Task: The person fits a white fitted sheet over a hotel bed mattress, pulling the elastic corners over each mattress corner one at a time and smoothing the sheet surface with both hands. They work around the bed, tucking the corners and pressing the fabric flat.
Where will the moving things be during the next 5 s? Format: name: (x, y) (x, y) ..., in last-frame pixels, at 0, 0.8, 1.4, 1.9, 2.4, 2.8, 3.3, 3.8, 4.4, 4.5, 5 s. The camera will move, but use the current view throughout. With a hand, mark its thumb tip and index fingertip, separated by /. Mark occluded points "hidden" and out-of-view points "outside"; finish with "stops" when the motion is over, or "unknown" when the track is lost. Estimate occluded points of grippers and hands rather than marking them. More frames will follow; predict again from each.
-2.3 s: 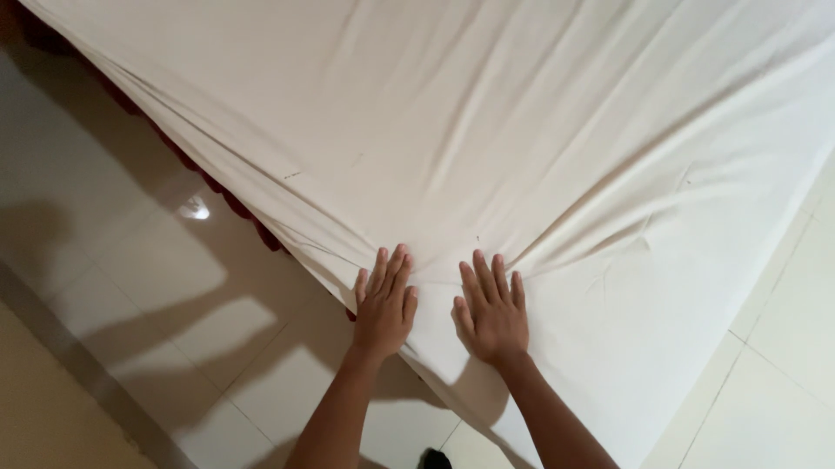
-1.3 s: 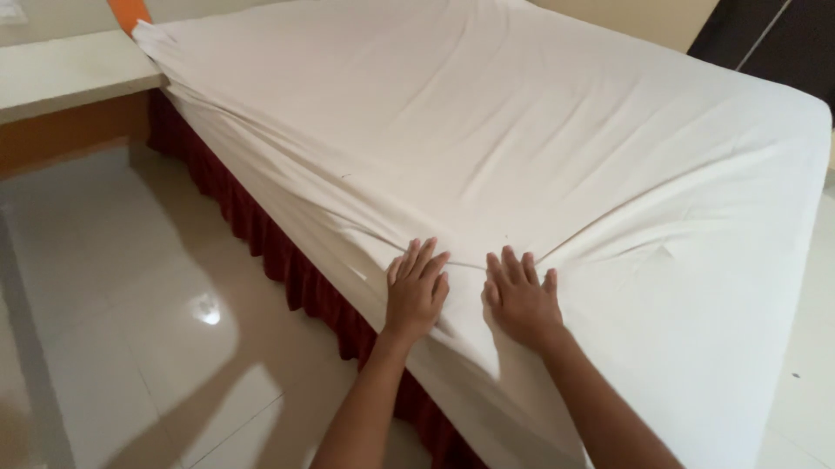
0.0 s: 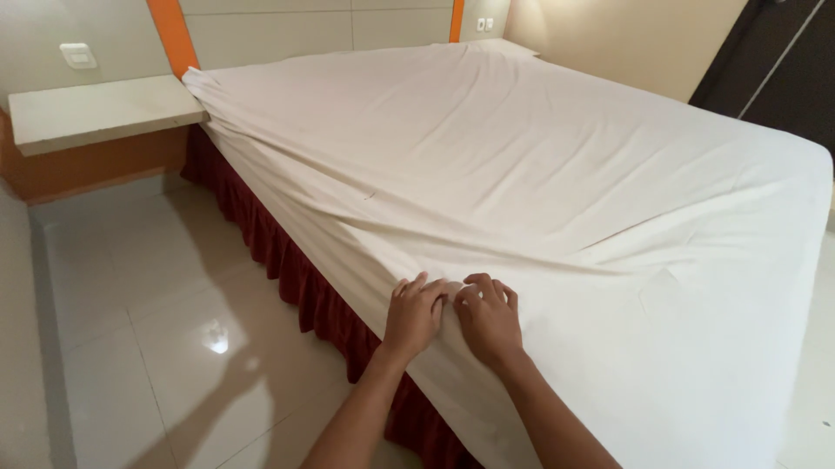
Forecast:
white fitted sheet: (522, 208) (534, 207) (534, 206) (516, 210) (503, 211) (500, 212) (502, 211) (500, 210) (516, 177) (524, 170) (554, 190)
left hand: (442, 295)/(445, 284) (421, 308)/(431, 299) (422, 308)/(428, 293) (474, 319)/(485, 307) (471, 325)/(479, 316) (528, 345)/(525, 315) (539, 343)/(550, 331) (550, 343)/(564, 333) (555, 338)/(561, 329) (551, 332)/(555, 326) (566, 349)/(568, 313)
right hand: (461, 305)/(460, 299) (453, 319)/(446, 307) (496, 325)/(488, 304) (505, 340)/(489, 309) (550, 330)/(542, 310) (556, 352)/(546, 328) (610, 338)/(605, 314) (615, 347)/(612, 326) (622, 342)/(623, 307) (621, 342)/(623, 299) (622, 355)/(615, 313)

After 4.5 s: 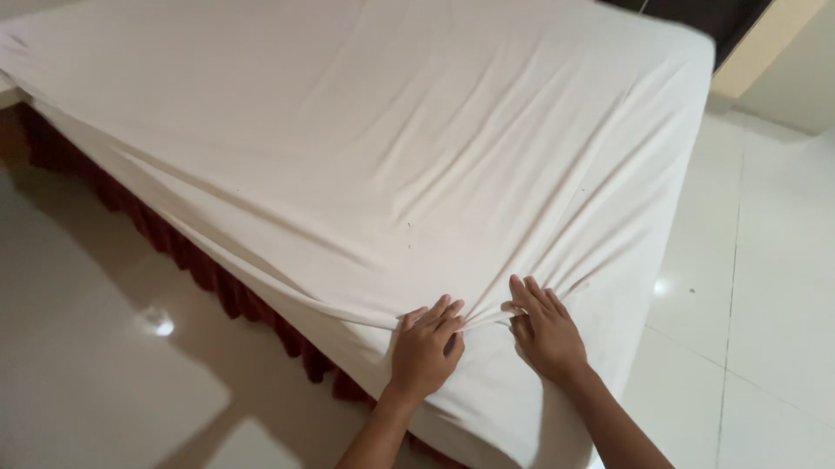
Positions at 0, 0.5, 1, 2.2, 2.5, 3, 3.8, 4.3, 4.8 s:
white fitted sheet: (404, 163) (441, 169) (461, 191) (482, 186) (481, 189) (481, 183) (490, 163) (476, 158) (467, 144)
left hand: (457, 331)/(461, 323) (473, 340)/(471, 304) (508, 354)/(500, 319) (561, 310)/(552, 278) (581, 282)/(570, 267) (577, 276)/(569, 269) (559, 295)/(540, 286) (523, 294)/(512, 284) (508, 297)/(512, 290)
right hand: (519, 319)/(517, 278) (522, 327)/(512, 289) (540, 346)/(531, 307) (588, 292)/(573, 259) (597, 279)/(577, 249) (594, 270)/(583, 264) (583, 291)/(568, 274) (533, 282)/(533, 279) (529, 273)/(528, 268)

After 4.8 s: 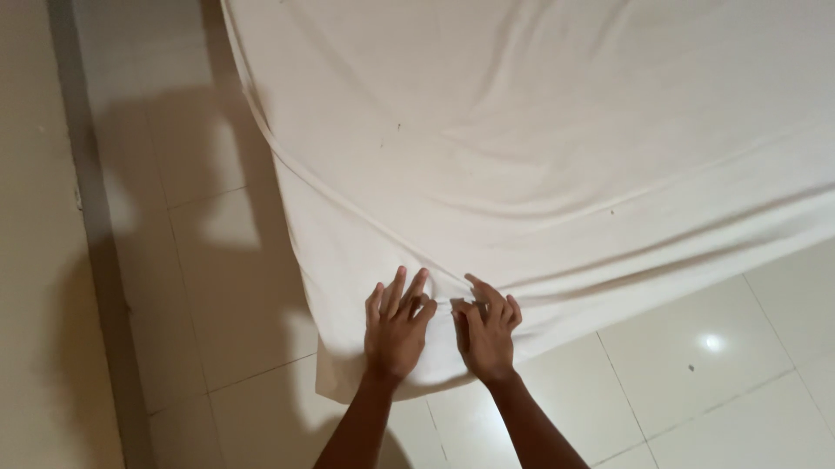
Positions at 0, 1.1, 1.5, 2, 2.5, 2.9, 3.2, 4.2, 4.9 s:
white fitted sheet: (509, 150) (572, 204) (540, 255) (534, 256) (538, 271) (517, 258) (516, 264) (512, 259) (511, 268)
left hand: (416, 312)/(427, 310) (423, 326)/(433, 320) (397, 363)/(387, 315) (369, 335)/(372, 320) (358, 352)/(359, 340) (365, 357)/(363, 344) (349, 364)/(349, 351) (331, 347)/(339, 338) (341, 384)/(342, 345)
right hand: (456, 312)/(459, 307) (449, 342)/(444, 323) (418, 365)/(418, 340) (413, 374)/(414, 345) (411, 372)/(414, 341) (398, 380)/(399, 340) (349, 382)/(352, 336) (357, 369)/(359, 339) (392, 392)/(394, 363)

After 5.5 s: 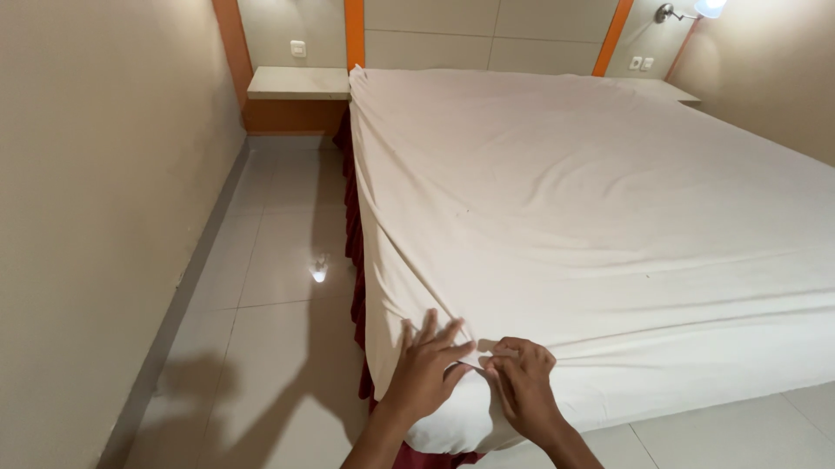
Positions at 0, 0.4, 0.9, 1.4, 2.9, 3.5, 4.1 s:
white fitted sheet: (561, 234) (564, 229) (564, 230) (559, 220) (548, 216) (552, 219) (555, 222)
left hand: (469, 367)/(475, 345) (465, 371)/(468, 364) (461, 366)/(457, 342) (445, 387)/(448, 359) (455, 334)/(453, 322) (452, 340)/(450, 316) (464, 377)/(458, 345)
right hand: (489, 371)/(489, 364) (480, 373)/(478, 344) (481, 353)/(479, 327) (486, 344)/(486, 319) (480, 349)/(489, 312) (481, 364)/(480, 347) (486, 367)/(485, 359)

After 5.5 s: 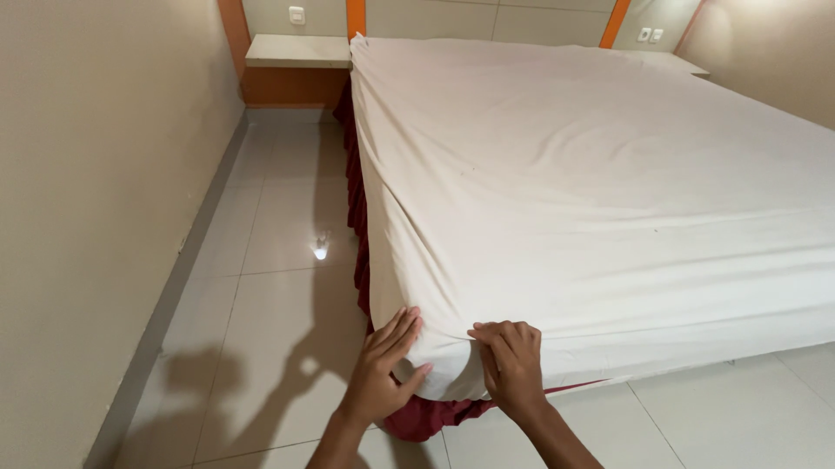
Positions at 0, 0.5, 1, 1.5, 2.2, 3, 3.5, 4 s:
white fitted sheet: (561, 193) (561, 194) (562, 195) (559, 190) (589, 191) (594, 196) (587, 202) (586, 200)
left hand: (427, 364)/(421, 318) (403, 340)/(419, 319) (400, 346)/(411, 329) (408, 362)/(413, 334) (502, 368)/(524, 355) (512, 393)/(517, 387) (508, 393)/(512, 395) (501, 393)/(512, 392)
right hand: (483, 341)/(472, 332) (478, 338)/(473, 328) (461, 341)/(455, 336) (458, 363)/(452, 342) (529, 369)/(530, 359) (530, 393)/(531, 391) (555, 378)/(553, 356) (578, 384)/(569, 367)

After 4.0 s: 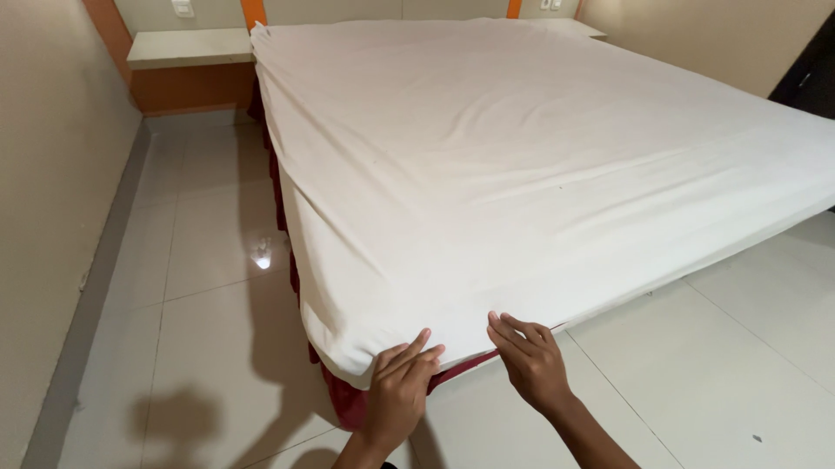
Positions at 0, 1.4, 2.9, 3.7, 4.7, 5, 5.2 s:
left hand: (429, 364)/(439, 361) (385, 350)/(395, 347) (355, 343)/(355, 330) (351, 355)/(351, 339) (387, 291)/(373, 259) (384, 295)/(370, 263) (361, 284)/(332, 256)
right hand: (503, 342)/(492, 328) (451, 347)/(438, 329) (381, 339)/(371, 325) (368, 354)/(360, 339) (396, 273)/(406, 237) (403, 247)/(407, 210) (406, 230)/(406, 191)

